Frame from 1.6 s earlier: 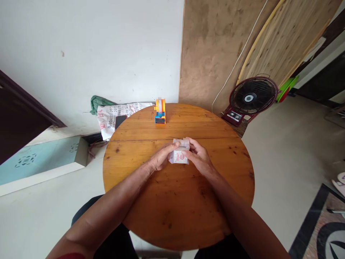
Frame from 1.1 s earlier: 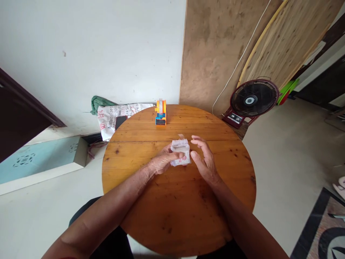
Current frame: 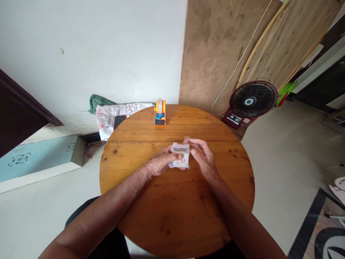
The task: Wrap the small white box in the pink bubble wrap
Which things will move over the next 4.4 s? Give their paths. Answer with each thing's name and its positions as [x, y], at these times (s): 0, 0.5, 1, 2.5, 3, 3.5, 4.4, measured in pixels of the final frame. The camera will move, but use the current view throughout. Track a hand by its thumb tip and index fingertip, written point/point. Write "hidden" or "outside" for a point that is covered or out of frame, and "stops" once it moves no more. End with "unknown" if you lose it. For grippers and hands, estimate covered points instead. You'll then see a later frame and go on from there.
small white box: [181, 159] [183, 163] [183, 162] [179, 159] [173, 154] [179, 154] [179, 156]
pink bubble wrap sheet: [180, 155] [183, 161] [183, 160] [178, 159] [173, 154] [177, 154] [177, 155]
left hand: [184, 157]/[186, 149] [189, 167]/[189, 156] [191, 167]/[190, 156] [183, 154]/[184, 149] [177, 147]/[180, 144] [178, 149]/[182, 141] [178, 150]/[181, 141]
right hand: [192, 150]/[191, 142] [194, 150]/[194, 146] [192, 151]/[191, 154] [188, 154]/[183, 157] [181, 158]/[178, 149] [185, 159]/[187, 143] [178, 162]/[178, 149]

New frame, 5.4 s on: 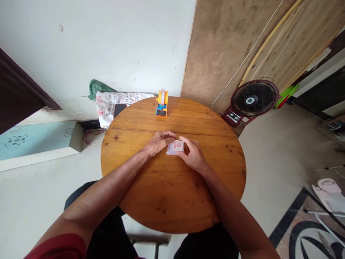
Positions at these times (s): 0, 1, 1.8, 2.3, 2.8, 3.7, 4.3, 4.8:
left hand: [177, 140]/[177, 139] [178, 142]/[177, 139] [180, 142]/[177, 141] [180, 145]/[177, 137] [165, 130]/[165, 130] [162, 132]/[164, 130] [145, 171]/[148, 168] [145, 172]/[149, 169]
right hand: [178, 151]/[178, 138] [183, 150]/[185, 138] [180, 153]/[181, 135] [182, 150]/[183, 133] [194, 136]/[192, 134] [193, 142]/[192, 141] [192, 141]/[192, 141] [195, 144]/[193, 142]

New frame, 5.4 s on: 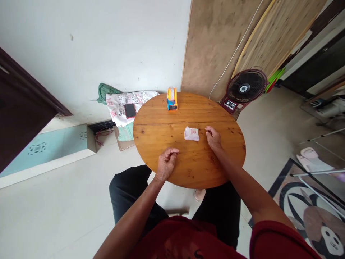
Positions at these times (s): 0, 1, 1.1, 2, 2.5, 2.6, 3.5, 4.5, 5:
left hand: [177, 153]/[179, 152] [177, 152]/[178, 150] [180, 148]/[179, 145] [196, 131]/[190, 126] [192, 133]/[190, 126] [192, 133]/[190, 126] [190, 133]/[188, 126] [195, 134]/[191, 128] [195, 134]/[191, 128]
right hand: [207, 132]/[205, 130] [206, 127]/[203, 126] [206, 122]/[200, 122] [195, 137]/[192, 127] [198, 135]/[194, 131] [197, 136]/[192, 133] [198, 131]/[197, 130] [199, 129]/[196, 131] [197, 133]/[195, 131]

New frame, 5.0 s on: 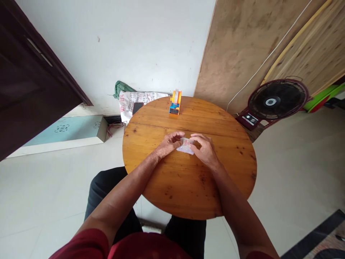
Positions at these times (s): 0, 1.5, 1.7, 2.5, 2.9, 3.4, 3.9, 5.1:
small white box: [187, 145] [188, 145] [186, 144] [191, 148] [192, 150] [191, 156] [187, 161] [188, 156]
pink bubble wrap sheet: [185, 146] [187, 146] [185, 146] [188, 147] [191, 147] [191, 148] [190, 152] [185, 146]
left hand: [186, 144]/[184, 136] [189, 147]/[187, 138] [181, 143]/[181, 135] [187, 150]/[184, 134] [189, 156]/[188, 135] [188, 154]/[190, 138] [186, 146]/[188, 148] [182, 140]/[184, 134]
right hand: [190, 143]/[189, 141] [194, 141]/[193, 140] [190, 144]/[189, 141] [196, 138]/[194, 139] [204, 134]/[201, 135] [208, 131]/[204, 130] [213, 129]/[210, 132] [196, 138]/[194, 140]

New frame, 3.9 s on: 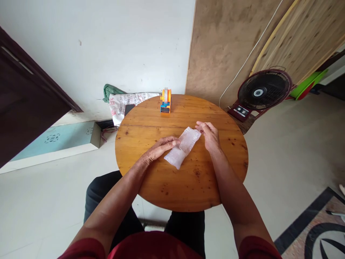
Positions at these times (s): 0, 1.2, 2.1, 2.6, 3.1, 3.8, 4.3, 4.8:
small white box: [176, 156] [173, 152] [214, 133] stops
pink bubble wrap sheet: [182, 147] [177, 142] [180, 137] [178, 138] [178, 133] [180, 133] [178, 133] [178, 143]
left hand: [177, 143]/[180, 144] [173, 137]/[176, 131] [170, 133]/[169, 130] [176, 140]/[172, 135] [161, 129]/[157, 135] [159, 128]/[155, 126] [172, 141]/[169, 128] [172, 144]/[172, 148]
right hand: [202, 123]/[200, 126] [187, 134]/[186, 135] [190, 131]/[192, 133] [189, 132]/[189, 134] unknown

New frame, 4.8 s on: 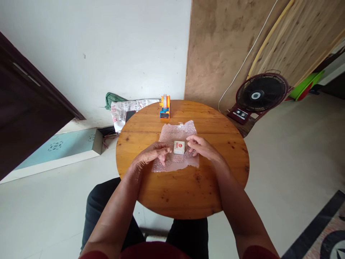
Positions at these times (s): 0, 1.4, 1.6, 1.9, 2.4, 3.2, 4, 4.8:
pink bubble wrap sheet: [177, 147] [172, 141] [172, 145] [177, 147] stops
right hand: [187, 144]/[186, 140] [164, 166]/[159, 156] [170, 154]/[171, 145] [189, 137]/[189, 136] [189, 138]/[191, 134] [190, 138]/[193, 131] [186, 136]/[186, 128] [185, 136]/[186, 128]

